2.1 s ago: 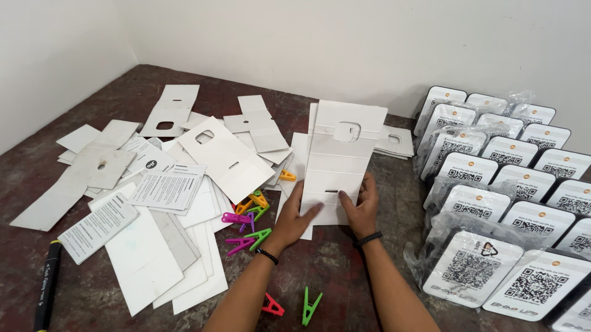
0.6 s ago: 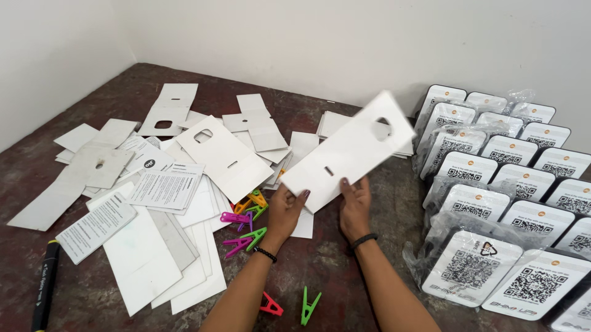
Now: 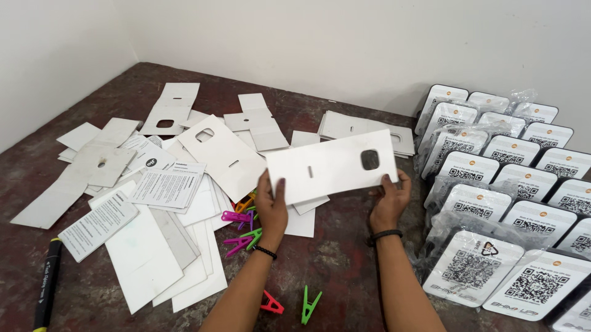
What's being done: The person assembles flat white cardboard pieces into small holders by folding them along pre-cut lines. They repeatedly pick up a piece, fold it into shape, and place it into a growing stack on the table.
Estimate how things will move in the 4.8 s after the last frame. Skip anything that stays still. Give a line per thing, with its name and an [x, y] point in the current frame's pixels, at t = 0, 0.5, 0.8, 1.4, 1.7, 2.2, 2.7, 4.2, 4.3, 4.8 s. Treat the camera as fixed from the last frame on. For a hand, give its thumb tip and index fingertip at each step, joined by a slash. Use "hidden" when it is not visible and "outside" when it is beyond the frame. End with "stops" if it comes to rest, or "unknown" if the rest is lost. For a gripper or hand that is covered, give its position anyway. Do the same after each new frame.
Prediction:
white cardboard pieces with cutout and slot: [332, 167] [330, 170] [327, 168] [339, 166] [343, 166] [356, 153] [369, 129] [365, 131] stops
left hand: [282, 180]/[274, 167] [276, 182]/[272, 174] [282, 185]/[266, 168] [290, 187]/[280, 170] [300, 188]/[285, 168] [311, 173]/[299, 151] [329, 145]/[319, 130] [341, 166]/[342, 141] [340, 169]/[343, 142] [341, 170]/[346, 144]
right hand: [386, 176]/[393, 172] [367, 185]/[379, 175] [373, 179]/[377, 176] [355, 185]/[355, 181] [357, 186]/[355, 185] [364, 173]/[364, 174] [374, 146]/[373, 145] [370, 150]/[372, 146] [371, 150]/[369, 150] [374, 152]/[377, 149]

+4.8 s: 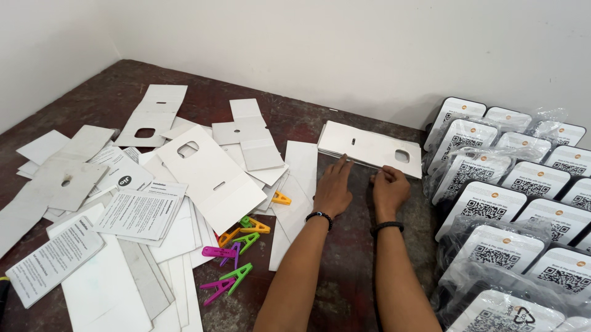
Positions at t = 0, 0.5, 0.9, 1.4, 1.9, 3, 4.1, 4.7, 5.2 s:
pair of white cardboard pieces with cutout and slot: [211, 179] [211, 179] [211, 179] [205, 174] [259, 185] [266, 184] [257, 185] [274, 169] [264, 173]
left hand: [343, 191]/[350, 162] [349, 193]/[352, 169] [325, 176]/[325, 163] [229, 209]/[214, 195] [244, 207]/[213, 192] [248, 202]/[242, 182] [246, 204]/[236, 186] [227, 197]/[230, 188] [260, 208]/[257, 194]
right hand: [381, 171]/[384, 168] [374, 172]/[384, 166] [333, 174]/[333, 167] [244, 206]/[252, 189] [283, 202]/[286, 193] [267, 213]/[272, 191] [316, 192]/[287, 183] [300, 197]/[307, 177] [293, 198]/[294, 182]

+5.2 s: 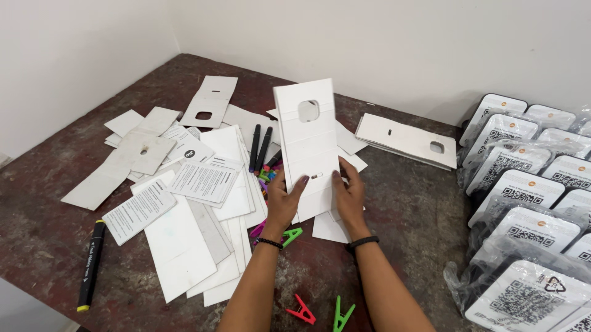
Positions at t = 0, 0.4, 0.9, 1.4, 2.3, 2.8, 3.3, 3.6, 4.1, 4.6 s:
pair of white cardboard pieces with cutout and slot: [308, 149] [330, 145] [323, 138] [332, 140] [361, 148] [350, 152] [350, 167] [333, 163] [348, 158] [339, 156]
left hand: [306, 178]/[303, 166] [306, 177]/[290, 155] [303, 177]/[289, 154] [305, 179]/[295, 155] [313, 178]/[310, 171] [317, 185]/[305, 165] [304, 171]/[296, 164] [284, 169]/[283, 165] [292, 173]/[286, 166] [289, 173]/[287, 167]
right hand: [334, 172]/[335, 159] [339, 172]/[337, 169] [333, 176]/[332, 176] [345, 172]/[340, 168] [364, 163]/[368, 160] [366, 164]/[363, 159] [396, 174]/[411, 171] [382, 168]/[393, 157] [392, 167]/[397, 163] [386, 168]/[388, 165]

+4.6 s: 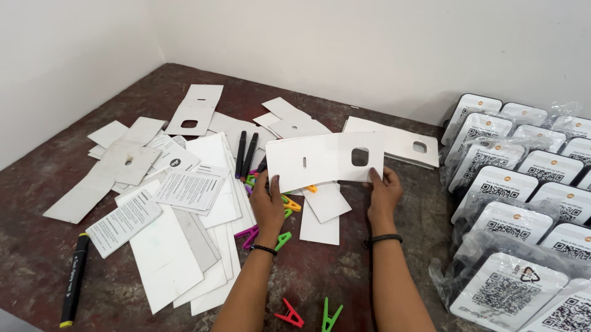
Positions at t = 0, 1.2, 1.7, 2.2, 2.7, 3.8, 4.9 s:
pair of white cardboard pieces with cutout and slot: [325, 160] [388, 132] [386, 134] [384, 134] [385, 132] [384, 137] [372, 132]
left hand: [276, 178]/[275, 172] [346, 146]/[337, 128] [337, 146]/[339, 128] [335, 149]/[339, 131] [335, 151]/[338, 140] [346, 155]/[349, 137] [300, 206]/[286, 181]
right hand: [372, 170]/[374, 167] [420, 158]/[431, 163] [419, 158]/[424, 157] [403, 153]/[410, 153] [377, 161]/[378, 157] [384, 154]/[388, 145] [306, 184]/[297, 173]

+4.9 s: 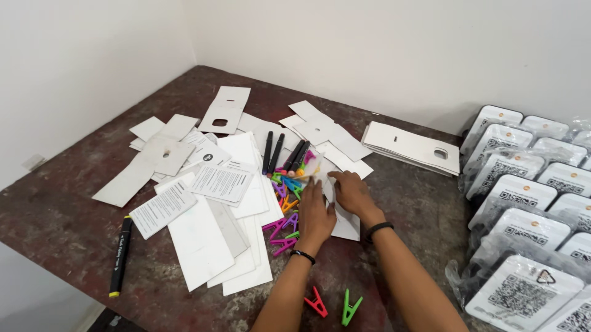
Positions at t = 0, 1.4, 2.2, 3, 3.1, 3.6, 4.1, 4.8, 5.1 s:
creased white cardboard piece with cutout and slot: [225, 109] [222, 103] [290, 112] [425, 173] [421, 171] [403, 173] [395, 173] [383, 168] [398, 174]
left hand: [331, 206]/[319, 181] [233, 137]/[223, 119] [298, 159]/[291, 135] [376, 212]/[380, 183] [376, 211]/[379, 183] [372, 197]/[361, 183] [351, 181]/[339, 169] [339, 181]/[334, 168] [350, 189]/[356, 177]
right hand: [337, 185]/[329, 174] [252, 152]/[244, 141] [333, 121]/[318, 126] [415, 183]/[409, 181] [415, 183]/[410, 181] [415, 186]/[409, 179] [421, 183]/[425, 176] [406, 189]/[434, 178] [406, 185]/[435, 170]

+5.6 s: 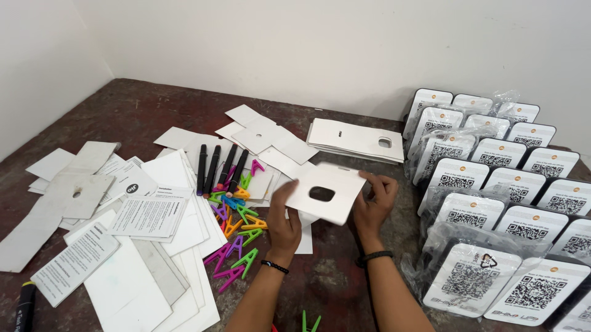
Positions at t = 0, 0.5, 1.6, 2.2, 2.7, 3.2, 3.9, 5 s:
creased white cardboard piece with cutout and slot: [327, 191] [349, 166] [363, 138] [359, 140] [355, 140] stops
left hand: [294, 201]/[292, 185] [316, 205]/[297, 177] [315, 179]/[315, 150] [320, 180]/[324, 159] [320, 181]/[324, 164] [320, 182]/[325, 165] [320, 182]/[324, 165] [334, 184]/[322, 160]
right hand: [358, 184]/[363, 172] [348, 182]/[344, 190] [359, 149]/[359, 148] [358, 148]/[351, 153] [359, 152]/[362, 156] [360, 158]/[364, 154] [364, 166]/[377, 156] [359, 158]/[363, 148]

